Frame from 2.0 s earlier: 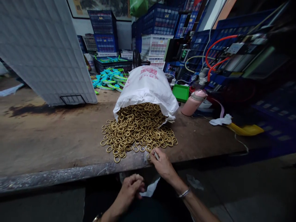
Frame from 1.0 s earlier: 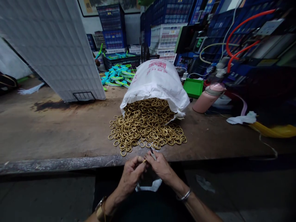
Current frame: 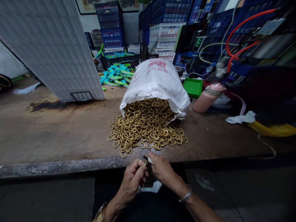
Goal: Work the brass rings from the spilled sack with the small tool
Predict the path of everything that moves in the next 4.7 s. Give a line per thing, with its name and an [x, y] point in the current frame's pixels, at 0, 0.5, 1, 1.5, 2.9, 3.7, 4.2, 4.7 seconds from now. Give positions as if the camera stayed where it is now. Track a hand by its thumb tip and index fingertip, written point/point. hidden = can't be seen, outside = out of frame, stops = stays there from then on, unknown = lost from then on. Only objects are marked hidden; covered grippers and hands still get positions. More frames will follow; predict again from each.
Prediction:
small white-handled trimming knife: [149, 160] [143, 146] [144, 149] [147, 153] [144, 147] [144, 140] [146, 145] [144, 146]
brass ring: [145, 163] [139, 165] hidden hidden hidden hidden hidden hidden
left hand: [146, 166]/[146, 173] [139, 162]/[141, 161] [133, 154]/[135, 154] [139, 158]/[141, 164] [135, 159]/[137, 165] [132, 152]/[132, 151] [137, 148]/[139, 151] [139, 150]/[140, 156]
right hand: [152, 164]/[148, 164] [146, 148]/[145, 145] [146, 151]/[144, 148] [140, 150]/[142, 158] [149, 151]/[145, 147] [139, 139]/[139, 143] [139, 146]/[140, 149] [139, 146]/[141, 152]

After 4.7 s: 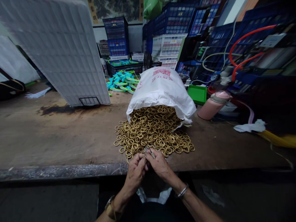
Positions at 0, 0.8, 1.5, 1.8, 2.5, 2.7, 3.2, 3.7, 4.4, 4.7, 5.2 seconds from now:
small white-handled trimming knife: [151, 153] [148, 161] [150, 161] [147, 161] [152, 160] [152, 158] [153, 158] [153, 156] [152, 156] [145, 152] [142, 151]
brass ring: hidden hidden [144, 163] [146, 164] [144, 162] [144, 161] [144, 160] [144, 161] [148, 168] hidden hidden
left hand: [146, 156]/[147, 163] [146, 159]/[145, 165] [132, 157]/[133, 160] [131, 157]/[132, 161] [144, 159]/[144, 167] [144, 161]/[145, 167] [145, 160]/[145, 168] [144, 159]/[143, 166] [146, 168]/[146, 172] [135, 162]/[138, 167] [131, 159]/[134, 160]
right hand: [146, 152]/[148, 159] [152, 164]/[147, 161] [149, 163]/[150, 161] [151, 163]/[148, 162] [147, 159]/[147, 162] [147, 156]/[148, 162] [146, 156]/[148, 161] [149, 156]/[148, 160] [156, 161]/[151, 158] [147, 155]/[143, 149] [146, 153]/[142, 149]

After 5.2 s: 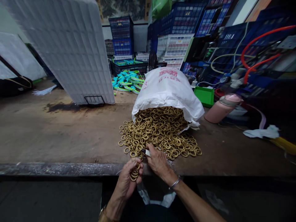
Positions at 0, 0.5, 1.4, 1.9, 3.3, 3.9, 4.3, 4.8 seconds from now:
small white-handled trimming knife: [147, 152] [150, 151] [156, 162] [155, 162] [155, 159] [156, 160] [151, 164] [150, 164]
left hand: [137, 161]/[140, 161] [138, 159]/[138, 163] [149, 161]/[148, 161] [148, 162]/[146, 166] [147, 163]/[147, 173] [147, 161]/[144, 168] stops
right hand: [151, 154]/[147, 150] [151, 152]/[148, 152] [151, 163]/[151, 166] [149, 159]/[150, 165] [149, 160]/[151, 166] [151, 159]/[151, 164] [154, 169]/[148, 166] [154, 168]/[147, 165]

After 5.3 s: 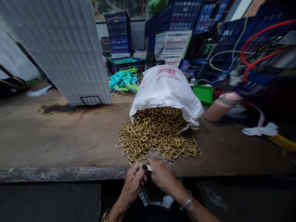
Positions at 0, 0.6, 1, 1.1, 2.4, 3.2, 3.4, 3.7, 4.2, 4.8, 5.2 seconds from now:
small white-handled trimming knife: [148, 167] [139, 147] [135, 145] [135, 145] [154, 169] [157, 173] [157, 173] [157, 164] [141, 150] [148, 155] [154, 165]
brass ring: hidden hidden hidden hidden [145, 174] [153, 172] [154, 170] [161, 182] hidden hidden hidden
brass ring: hidden hidden hidden hidden hidden hidden hidden hidden hidden [144, 157] [146, 166]
handful of brass rings: hidden [122, 185] [116, 180] [116, 180] hidden hidden hidden hidden [138, 191] [132, 180] hidden
left hand: [144, 165]/[144, 174] [125, 167]/[129, 175] [118, 166]/[122, 169] [118, 165]/[121, 170] [146, 175]/[145, 180] [155, 171]/[152, 176] [155, 171]/[153, 175] [160, 181]/[157, 189] [142, 174]/[145, 175] [136, 164]/[134, 166] [145, 164]/[145, 173]
right hand: [153, 171]/[148, 167] [144, 150]/[140, 147] [140, 147]/[138, 145] [140, 147]/[138, 145] [145, 166]/[149, 173] [160, 176]/[155, 175] [161, 177]/[154, 174] [165, 170]/[158, 164] [145, 153]/[142, 150] [146, 155]/[144, 154] [148, 163]/[148, 165]

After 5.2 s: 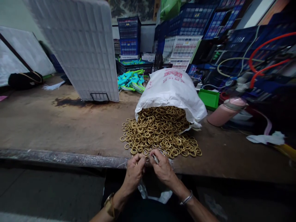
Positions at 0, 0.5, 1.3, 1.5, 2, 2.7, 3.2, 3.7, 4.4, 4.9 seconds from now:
small white-handled trimming knife: [155, 158] [158, 158] [152, 164] [152, 163] [165, 156] [177, 151] [177, 152] [176, 155] [166, 157] [163, 155]
brass ring: [147, 158] [151, 159] [149, 160] [148, 161] [161, 182] hidden hidden hidden hidden hidden
brass ring: hidden hidden hidden hidden hidden hidden hidden [169, 155] [155, 161] [154, 159]
left hand: [147, 156]/[146, 164] [152, 159]/[151, 165] [151, 160]/[149, 167] [151, 161]/[149, 167] [163, 182]/[159, 187] [156, 184]/[152, 181] [165, 180]/[163, 185] [159, 164]/[159, 162] [154, 162]/[158, 163] [154, 157]/[153, 165]
right hand: [149, 156]/[149, 158] [152, 156]/[153, 160] [158, 168]/[151, 163] [158, 167]/[151, 162] [169, 160]/[163, 155] [180, 153]/[178, 153] [179, 154]/[177, 153] [172, 153]/[171, 156] [157, 157]/[157, 162] [155, 155]/[156, 163]

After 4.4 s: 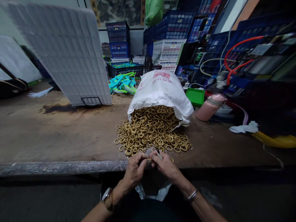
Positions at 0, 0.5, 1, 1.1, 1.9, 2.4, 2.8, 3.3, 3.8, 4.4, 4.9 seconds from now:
small white-handled trimming knife: [159, 154] [156, 153] [155, 153] [155, 153] [150, 162] [150, 158] [183, 162] [171, 158] [158, 159] [156, 156] [156, 154]
brass ring: [171, 160] [171, 160] [171, 160] [171, 160] [171, 160] [171, 160] [171, 160] [167, 159] [152, 157] [150, 154] [148, 156]
left hand: [148, 160]/[151, 161] [147, 156]/[147, 164] [149, 158]/[148, 165] [149, 158]/[148, 165] [146, 158]/[145, 163] [145, 161]/[145, 167] [143, 159]/[144, 162] [142, 156]/[144, 163] [152, 157]/[151, 162] [150, 156]/[149, 164] [147, 155]/[147, 164]
right hand: [151, 155]/[151, 160] [149, 153]/[150, 161] [148, 153]/[150, 160] [148, 153]/[149, 160] [153, 166]/[147, 163] [158, 161]/[152, 157] [178, 158]/[177, 159] [172, 159]/[171, 159] [155, 158]/[155, 159] [151, 154]/[152, 160] [151, 153]/[151, 160]

